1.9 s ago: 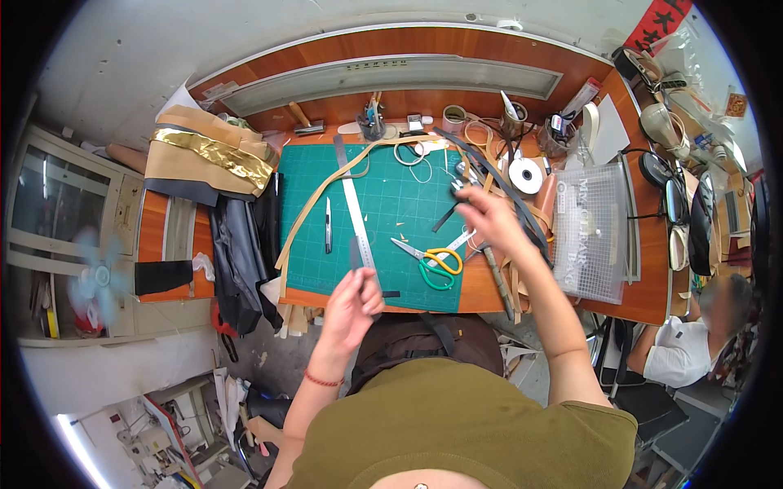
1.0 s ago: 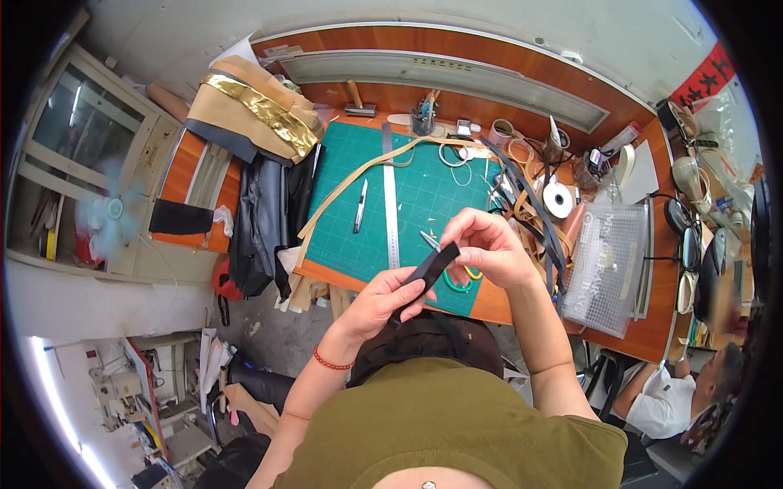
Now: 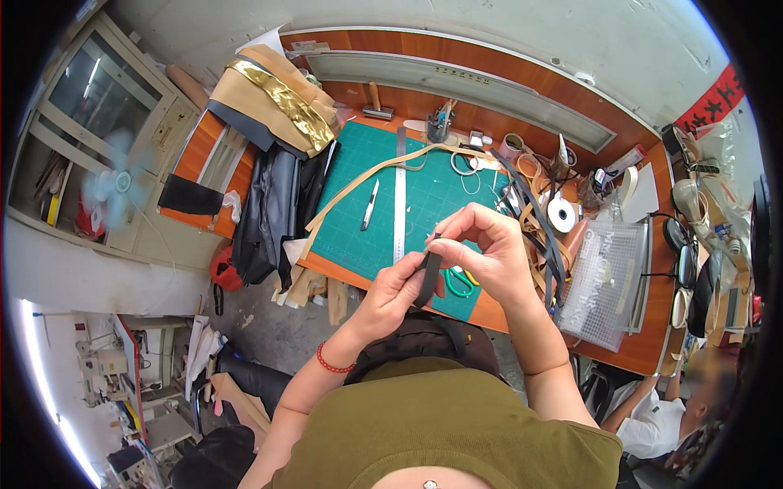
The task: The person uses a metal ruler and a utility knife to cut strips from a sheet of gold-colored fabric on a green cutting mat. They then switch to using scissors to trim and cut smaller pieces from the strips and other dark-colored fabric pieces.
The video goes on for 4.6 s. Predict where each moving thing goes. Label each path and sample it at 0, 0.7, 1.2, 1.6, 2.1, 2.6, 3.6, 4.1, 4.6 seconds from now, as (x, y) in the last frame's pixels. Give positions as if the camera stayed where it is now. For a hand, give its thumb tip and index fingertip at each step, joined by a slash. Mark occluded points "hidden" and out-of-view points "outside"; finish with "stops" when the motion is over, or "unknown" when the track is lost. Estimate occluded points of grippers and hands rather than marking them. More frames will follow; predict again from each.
black fabric strip: (428, 276) (438, 244) (390, 323) (387, 319) (413, 296) (409, 296) (412, 301) (404, 214) (412, 239)
black fabric strip: (540, 218) (540, 218) (540, 218) (540, 218) (560, 240) (597, 222) (475, 230) (411, 233) (423, 222)
left hand: (425, 273)/(444, 268) (431, 256)/(436, 271) (335, 277)/(344, 295) (347, 279)/(353, 298) (400, 285)/(404, 305) (410, 272)/(415, 293) (386, 307)/(388, 320) (397, 226)/(412, 221) (400, 226)/(426, 221)
right hand: (434, 250)/(447, 246) (444, 240)/(448, 233) (521, 222)/(525, 222) (549, 239)/(559, 235) (549, 235)/(557, 236) (568, 217)/(567, 223) (507, 183)/(493, 182) (401, 263)/(413, 278) (409, 239)/(412, 257)

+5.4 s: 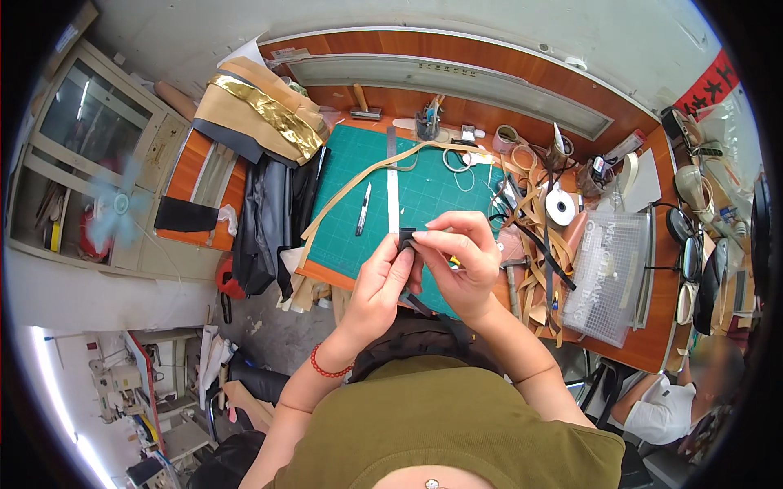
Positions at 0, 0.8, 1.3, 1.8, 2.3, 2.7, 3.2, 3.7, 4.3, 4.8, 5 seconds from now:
green and yellow scissors: (454, 263) (451, 264) (450, 264) (434, 268) (414, 290) (418, 289) (424, 287) (453, 251) (452, 298) (454, 303) (454, 305)
black fabric strip: (409, 263) (411, 281) (360, 300) (370, 271) (386, 244) (393, 243) (404, 239) (406, 266) (368, 282) stops
black fabric strip: (407, 244) (409, 250) (357, 312) (367, 255) (387, 238) (394, 236) (404, 233) (413, 243) (369, 282) stops
left hand: (409, 250)/(423, 250) (406, 258)/(416, 255) (330, 302)/(332, 313) (363, 260)/(367, 272) (382, 245)/(384, 258) (390, 245)/(391, 258) (401, 240)/(401, 256) (408, 245)/(405, 260) (384, 286)/(378, 291) (378, 288)/(372, 295) (380, 290)/(373, 296)
right hand: (417, 242)/(421, 233) (412, 251)/(424, 232) (462, 277)/(469, 260) (411, 289)/(415, 273) (387, 316)/(405, 289) (393, 313)/(410, 289) (398, 309)/(416, 292) (422, 270)/(430, 274) (458, 320)/(460, 315) (464, 336)/(474, 315) (464, 337)/(476, 317)

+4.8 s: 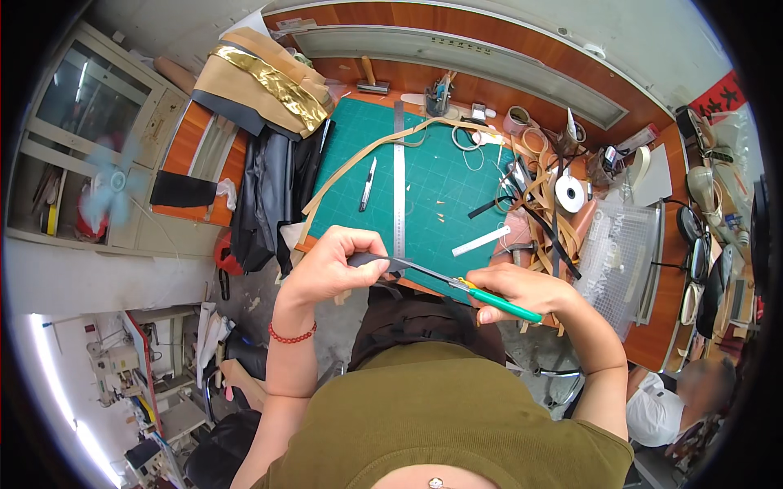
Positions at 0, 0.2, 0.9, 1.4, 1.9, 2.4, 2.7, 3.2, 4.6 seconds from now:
green and yellow scissors: (462, 286) (464, 288) (458, 287) (456, 249) (468, 253) stops
black fabric strip: (374, 262) (375, 263) (374, 259) (399, 269) (404, 218) (405, 140) (386, 141) stops
black fabric strip: (374, 262) (375, 263) (374, 259) (399, 260) (404, 217) (405, 139) (388, 145) stops
bunch of black and tan strips: (553, 241) (553, 241) (553, 241) (553, 241) (553, 241) (552, 226) (552, 217) (484, 213) (479, 218)
left hand: (387, 267)/(380, 275) (389, 270)/(381, 275) (392, 264)/(386, 271) (396, 254)/(395, 261) (366, 245)/(365, 248) (342, 170)/(331, 167) (359, 202)/(351, 185) (440, 220)/(451, 231) (400, 239)/(417, 247)
right hand: (475, 322)/(484, 300) (476, 323)/(486, 302) (463, 318)/(481, 306) (454, 258)/(464, 247) (459, 161)/(462, 176) (497, 104)/(499, 118) (523, 196)/(536, 193) (478, 225)/(477, 221) (476, 234)/(476, 232)

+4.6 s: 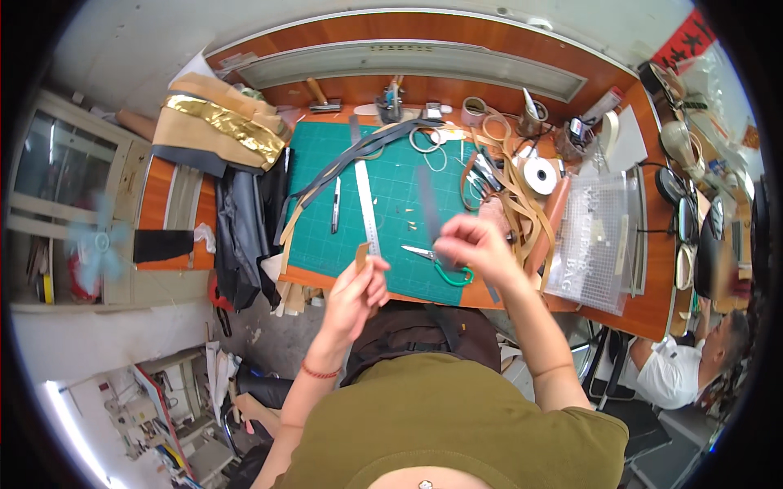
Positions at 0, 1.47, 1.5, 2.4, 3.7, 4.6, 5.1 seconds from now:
bunch of black and tan strips: (431, 232) (279, 303) (280, 302) (350, 288) (346, 293) (347, 306) (342, 297)
left hand: (364, 262)/(383, 266) (207, 275)/(238, 290) (196, 284)/(227, 300) (322, 261)/(341, 287) (358, 287)/(374, 277) (352, 297)/(373, 276) (353, 294)/(371, 268)
right hand: (440, 242)/(440, 240) (364, 268)/(353, 255) (366, 267)/(356, 258) (387, 315)/(380, 308) (362, 287)/(372, 283) stops

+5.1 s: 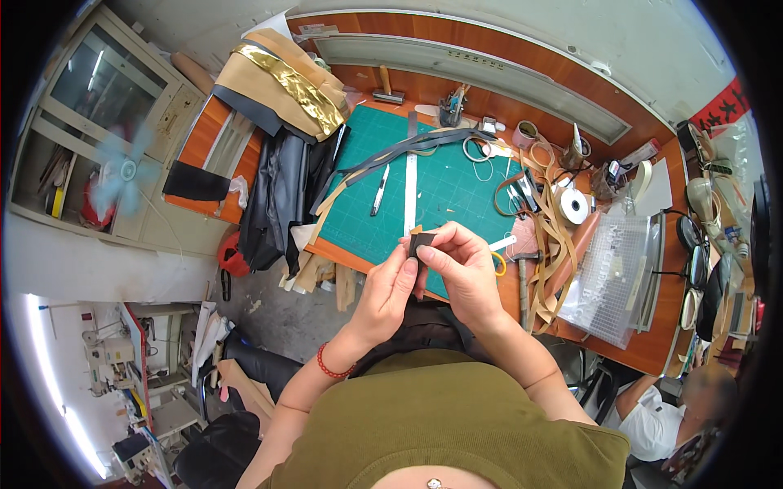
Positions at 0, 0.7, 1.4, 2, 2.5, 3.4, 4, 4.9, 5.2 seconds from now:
green and yellow scissors: (497, 262) (497, 262) (497, 262) (497, 262) (459, 257) (430, 275) (430, 268) (473, 281) (474, 277)
bunch of black and tan strips: (420, 248) (409, 257) (421, 267) (392, 256) (384, 244) (395, 233) (405, 222) (389, 254) (392, 249)
left hand: (411, 259)/(428, 242) (392, 250)/(415, 255) (410, 266)/(429, 252) (378, 262)/(383, 267) (378, 249)/(383, 255) (390, 239)/(391, 248) (403, 227)/(404, 238) (409, 261)/(404, 260) (411, 254)/(406, 255)
right hand: (426, 248)/(428, 248) (421, 262)/(432, 263) (421, 260)/(436, 260) (432, 244)/(440, 217) (467, 274)/(470, 258) (416, 302)/(420, 281) (409, 301)/(431, 284) (484, 310)/(489, 297) (482, 307)/(492, 294)

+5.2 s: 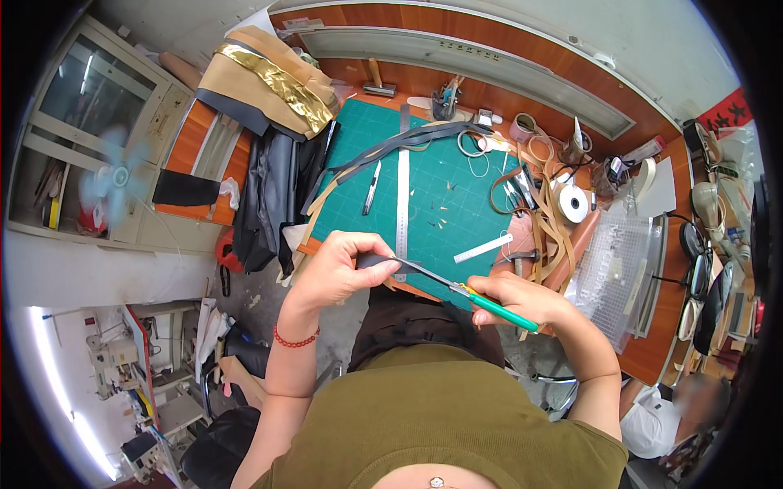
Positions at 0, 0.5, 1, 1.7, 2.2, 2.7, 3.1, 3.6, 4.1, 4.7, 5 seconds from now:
green and yellow scissors: (462, 290) (458, 267) (474, 264) stops
bunch of black and tan strips: (377, 262) (391, 252) (405, 258) (396, 157) (375, 155) stops
tan fabric strip: hidden hidden hidden hidden (552, 239) (556, 208) (480, 238) (389, 280) (387, 261) (342, 342) (346, 322)
left hand: (395, 268)/(391, 269) (399, 251)/(394, 260) (401, 251)/(402, 263) (315, 194)/(311, 195) (327, 222)/(321, 207) (376, 268)/(376, 256) (438, 217)/(456, 209) (330, 199)/(331, 172) (385, 300)/(355, 253) (302, 307)/(316, 319) (336, 323)/(347, 332)
right hand: (469, 323)/(482, 305) (456, 285)/(474, 277) (410, 244)/(411, 252) (489, 111)/(491, 118) (554, 225)/(561, 228) (566, 215)/(565, 213) (449, 271)/(444, 276) (437, 317)/(433, 312) (384, 284)/(387, 288) (494, 252)/(499, 253) (548, 221)/(560, 224)

